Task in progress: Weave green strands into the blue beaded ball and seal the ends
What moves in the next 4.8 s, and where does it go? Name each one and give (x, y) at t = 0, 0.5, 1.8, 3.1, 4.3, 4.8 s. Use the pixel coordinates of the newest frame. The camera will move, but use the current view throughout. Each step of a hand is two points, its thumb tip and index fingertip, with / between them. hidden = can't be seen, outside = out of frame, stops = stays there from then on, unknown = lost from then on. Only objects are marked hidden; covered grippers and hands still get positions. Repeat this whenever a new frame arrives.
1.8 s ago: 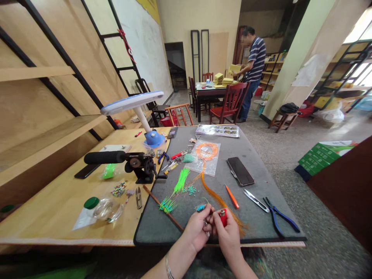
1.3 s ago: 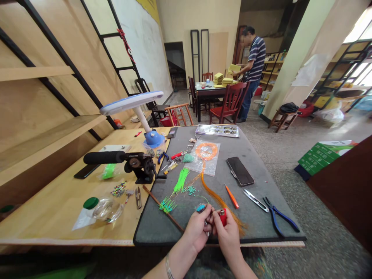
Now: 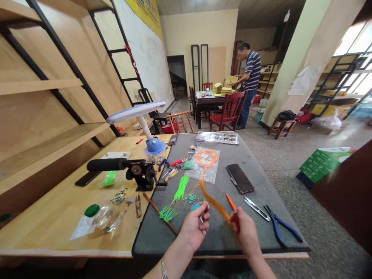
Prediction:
red lighter: (236, 222) (214, 213) stops
right hand: (236, 207)/(231, 221) (215, 201)/(212, 217) (213, 200)/(209, 216) stops

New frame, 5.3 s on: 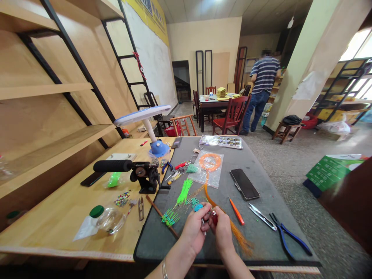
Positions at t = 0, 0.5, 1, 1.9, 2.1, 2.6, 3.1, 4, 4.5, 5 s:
red lighter: (214, 219) (214, 219) (214, 219) (224, 221) (241, 221) (253, 230) (261, 237) stops
blue beaded ball with green strands: (198, 207) (198, 207) (198, 207) (198, 209) (200, 213) (201, 217) (200, 219) (201, 223) (201, 223) (198, 232)
left hand: (211, 204)/(207, 209) (211, 204)/(207, 210) (210, 204)/(207, 209) (207, 206)/(208, 210) (207, 210)/(208, 214) (210, 215)/(210, 218) (211, 217)/(210, 220) (215, 221)/(213, 225) (215, 221)/(212, 226) (211, 235)/(209, 238)
right hand: (215, 205)/(210, 219) (215, 205)/(210, 219) (215, 205)/(210, 219) (229, 209)/(219, 222) (243, 218)/(238, 225) (249, 229)/(252, 225) (227, 233)/(227, 229) (216, 227)/(214, 226) (216, 228)/(215, 229) (233, 247)/(231, 247)

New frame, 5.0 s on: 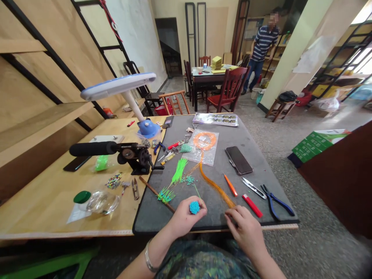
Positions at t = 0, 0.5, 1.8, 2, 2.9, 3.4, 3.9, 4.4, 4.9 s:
blue beaded ball with green strands: (194, 207) (184, 214) (184, 212) (184, 212) (186, 202) (186, 198) stops
left hand: (207, 209)/(205, 211) (199, 217)/(197, 220) (198, 212)/(198, 216) (199, 213)/(198, 216) (198, 200)/(199, 204) (197, 197)/(198, 202) stops
right hand: (227, 215)/(225, 216) (217, 227)/(209, 224) (214, 226)/(211, 228) (213, 224)/(212, 228) (199, 204)/(201, 211) (196, 203)/(199, 210) stops

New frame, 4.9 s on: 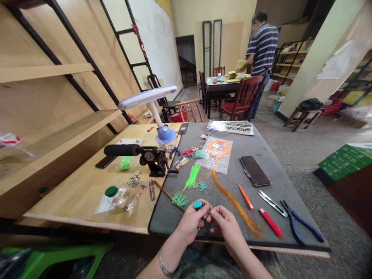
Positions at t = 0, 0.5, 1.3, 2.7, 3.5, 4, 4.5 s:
blue beaded ball with green strands: (197, 205) (197, 205) (195, 200) (212, 213) (207, 202) (209, 204) (201, 196)
left hand: (210, 204)/(210, 209) (211, 207)/(209, 209) (210, 203)/(207, 206) (223, 216)/(222, 217) (220, 206)/(218, 208) (221, 207)/(218, 209) (213, 198)/(215, 202)
right hand: (210, 208)/(210, 216) (210, 208)/(210, 215) (210, 208)/(212, 216) (259, 195)/(239, 195) (225, 200)/(224, 202) (225, 196)/(225, 200) (221, 205)/(222, 213)

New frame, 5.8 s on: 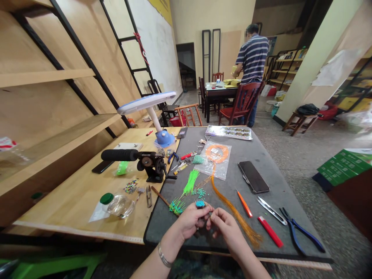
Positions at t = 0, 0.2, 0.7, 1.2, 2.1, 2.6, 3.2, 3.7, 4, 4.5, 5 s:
blue beaded ball with green strands: (200, 204) (200, 204) (201, 205) (201, 202) (199, 194) (200, 189) stops
left hand: (212, 208)/(211, 212) (212, 208)/(210, 212) (214, 208)/(212, 213) (211, 201)/(209, 206) (208, 194)/(207, 196) (208, 189)/(207, 192) stops
right hand: (210, 213)/(212, 222) (210, 213)/(212, 222) (210, 211)/(212, 220) (210, 210)/(208, 209) (209, 199)/(209, 205) (209, 195)/(209, 200) (209, 195)/(208, 194) (210, 196)/(209, 193) (211, 196)/(211, 197) stops

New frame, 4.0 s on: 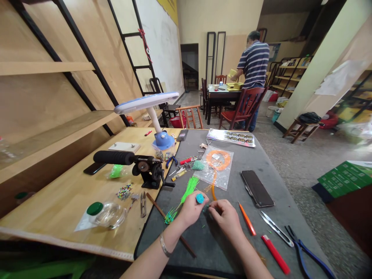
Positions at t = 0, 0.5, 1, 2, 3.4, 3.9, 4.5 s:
blue beaded ball with green strands: (200, 198) (202, 200) (201, 199) (206, 204) (214, 228) (214, 227) (213, 224)
left hand: (208, 199)/(208, 201) (210, 201)/(210, 203) (209, 200)/(209, 202) (210, 205)/(212, 208) (222, 227)/(224, 229) (220, 228)/(222, 229) (218, 224)/(221, 226)
right hand: (211, 208)/(210, 209) (211, 208)/(210, 210) (211, 207)/(209, 209) (216, 204)/(214, 200) (233, 232)/(233, 215) (230, 233)/(228, 217) (239, 231)/(236, 221)

